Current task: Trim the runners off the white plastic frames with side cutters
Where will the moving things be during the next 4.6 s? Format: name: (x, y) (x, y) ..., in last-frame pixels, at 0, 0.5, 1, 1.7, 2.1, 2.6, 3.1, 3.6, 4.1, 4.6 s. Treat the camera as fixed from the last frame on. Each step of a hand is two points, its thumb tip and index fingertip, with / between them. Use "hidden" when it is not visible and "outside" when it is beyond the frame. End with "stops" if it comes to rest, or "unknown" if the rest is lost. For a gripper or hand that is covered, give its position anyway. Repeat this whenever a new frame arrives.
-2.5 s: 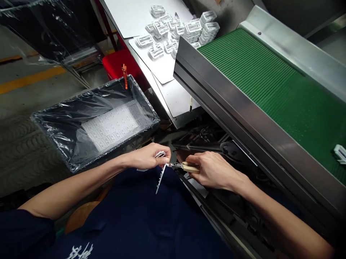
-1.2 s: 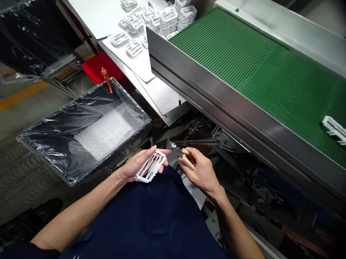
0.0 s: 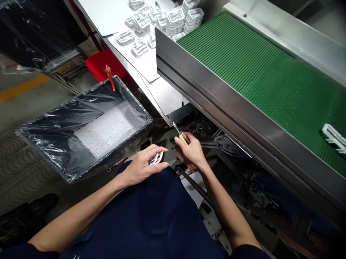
side cutters with tan handles: (181, 135) (165, 111) (168, 105) stops
small cream-handled trimming knife: (183, 104) (174, 101) (166, 98) (162, 166) (170, 177) (184, 191) (184, 198) (169, 186) (142, 152) (182, 91)
bunch of white plastic frames: (156, 158) (140, 149) (131, 145) (148, 161) (156, 174) (169, 185) (170, 191) (154, 183) (135, 164) (111, 155)
left hand: (167, 164)/(168, 152) (145, 147)/(150, 144) (141, 142)/(141, 139) (159, 165)/(158, 153) (166, 175)/(167, 166) (180, 192)/(179, 175) (181, 196)/(179, 182) (164, 183)/(163, 173) (148, 169)/(146, 154) (116, 139)/(125, 141)
right hand: (177, 139)/(179, 137) (164, 97)/(172, 95) (163, 105)/(164, 108) (166, 170)/(163, 173) (173, 180)/(170, 183) (185, 193)/(184, 197) (186, 199)/(185, 202) (172, 189)/(172, 192) (138, 158)/(138, 162) (176, 95)/(181, 94)

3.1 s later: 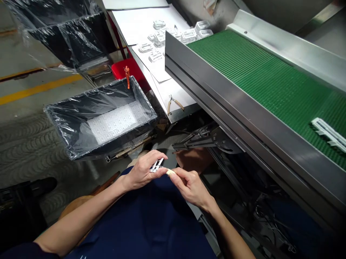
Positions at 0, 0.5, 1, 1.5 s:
small cream-handled trimming knife: (169, 172) (157, 158) (138, 126) (186, 91)
bunch of white plastic frames: (157, 165) (144, 154) (132, 139) (113, 135)
left hand: (166, 170)/(168, 160) (153, 155)/(154, 149) (142, 145)/(143, 133) (121, 122)/(128, 127)
right hand: (172, 177)/(171, 183) (160, 164)/(160, 170) (134, 133)/(134, 139) (181, 94)/(186, 94)

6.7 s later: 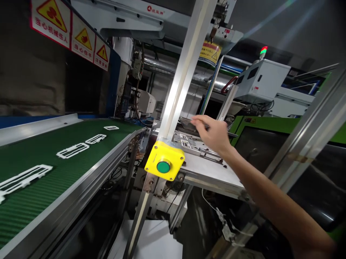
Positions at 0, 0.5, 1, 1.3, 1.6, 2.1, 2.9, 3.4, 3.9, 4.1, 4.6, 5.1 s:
right hand: (195, 131)/(185, 126) (160, 203)/(153, 176) unknown

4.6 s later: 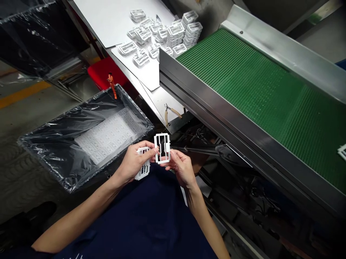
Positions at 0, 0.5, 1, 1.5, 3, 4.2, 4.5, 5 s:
side cutters with tan handles: (170, 112) (170, 112) (170, 112) (170, 112) (169, 174) (187, 157) (193, 172) (188, 176)
bunch of white plastic frames: (143, 164) (135, 150) (141, 138) (135, 152) (145, 161) (158, 177) (156, 176) (156, 179)
white plastic frame: (162, 148) (160, 152) (154, 157) (141, 169) (146, 181) (160, 178) (161, 175) (161, 179)
left hand: (160, 149)/(157, 150) (156, 138)/(156, 138) (152, 144)/(149, 147) (145, 154)/(147, 158) (151, 167)/(149, 172) (174, 166)/(176, 169) (170, 154)/(177, 167) (171, 157)/(174, 178)
right hand: (171, 151)/(165, 152) (167, 156)/(163, 154) (162, 158)/(160, 157) (154, 154)/(151, 152) (177, 180)/(172, 166) (182, 164)/(184, 163) (193, 176)/(193, 171) (192, 178)/(191, 171)

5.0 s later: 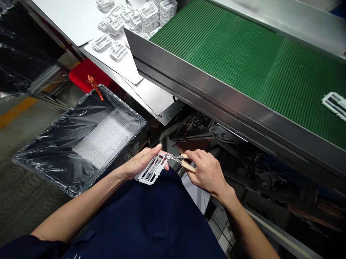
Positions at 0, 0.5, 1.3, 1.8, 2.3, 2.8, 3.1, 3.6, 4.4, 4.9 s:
side cutters with tan handles: (183, 162) (183, 163) (191, 145) (189, 146) (190, 148) (184, 146) (189, 147) (180, 150) (180, 147) (174, 149)
bunch of white plastic frames: (149, 170) (148, 171) (156, 155) (156, 154) (156, 152) (158, 154) (159, 153) (162, 153) (162, 148) (160, 147)
white plastic frame: (154, 169) (152, 170) (180, 150) (180, 149) (180, 150) (168, 150) (173, 148) (166, 151) (165, 146) (161, 149)
left hand: (160, 146)/(169, 166) (161, 147)/(170, 162) (171, 132)/(175, 142) (169, 129)/(176, 139) (163, 128)/(172, 139) (165, 131)/(172, 140) (163, 131)/(171, 139) (163, 131)/(168, 136) (162, 125)/(168, 132) (157, 126)/(164, 130)
right hand: (187, 163)/(185, 156) (187, 163)/(185, 160) (187, 150)/(179, 152) (188, 149)/(178, 152) (188, 149)/(179, 151) (176, 151)/(173, 152) (180, 151)/(179, 153) (173, 154)/(172, 157) (170, 151)/(173, 150) (169, 153)/(171, 151)

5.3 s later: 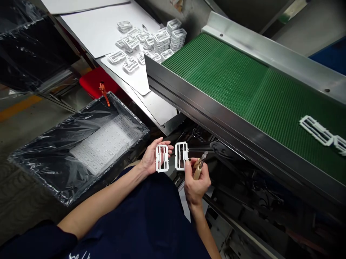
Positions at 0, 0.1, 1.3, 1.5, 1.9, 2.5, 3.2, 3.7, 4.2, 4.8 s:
side cutters with tan handles: (199, 166) (193, 170) (234, 161) outside (339, 105) (211, 155) (204, 154) (202, 153) (193, 158) (182, 182)
bunch of white plastic frames: (162, 158) (163, 158) (167, 166) (169, 168) (161, 170) (159, 161) (157, 163) (157, 163) (159, 160) (156, 169)
white plastic frame: (316, 130) (316, 130) (316, 130) (316, 130) (320, 123) (190, 168) (184, 170) (182, 168) (176, 169) (162, 186)
left hand: (163, 139)/(170, 143) (165, 139)/(171, 144) (178, 155)/(178, 155) (182, 157)/(180, 161) (173, 155)/(174, 159) (182, 153)/(181, 156) (178, 156)/(173, 159) (176, 156)/(171, 159) (176, 158)/(172, 161) (165, 175)/(163, 179)
right hand: (187, 163)/(191, 160) (184, 166)/(187, 160) (229, 166)/(229, 158) outside (323, 122)/(335, 116) (196, 163)/(200, 163) (198, 157)/(194, 162) (196, 157)/(193, 161) (182, 167)/(184, 165) (188, 187)/(182, 177)

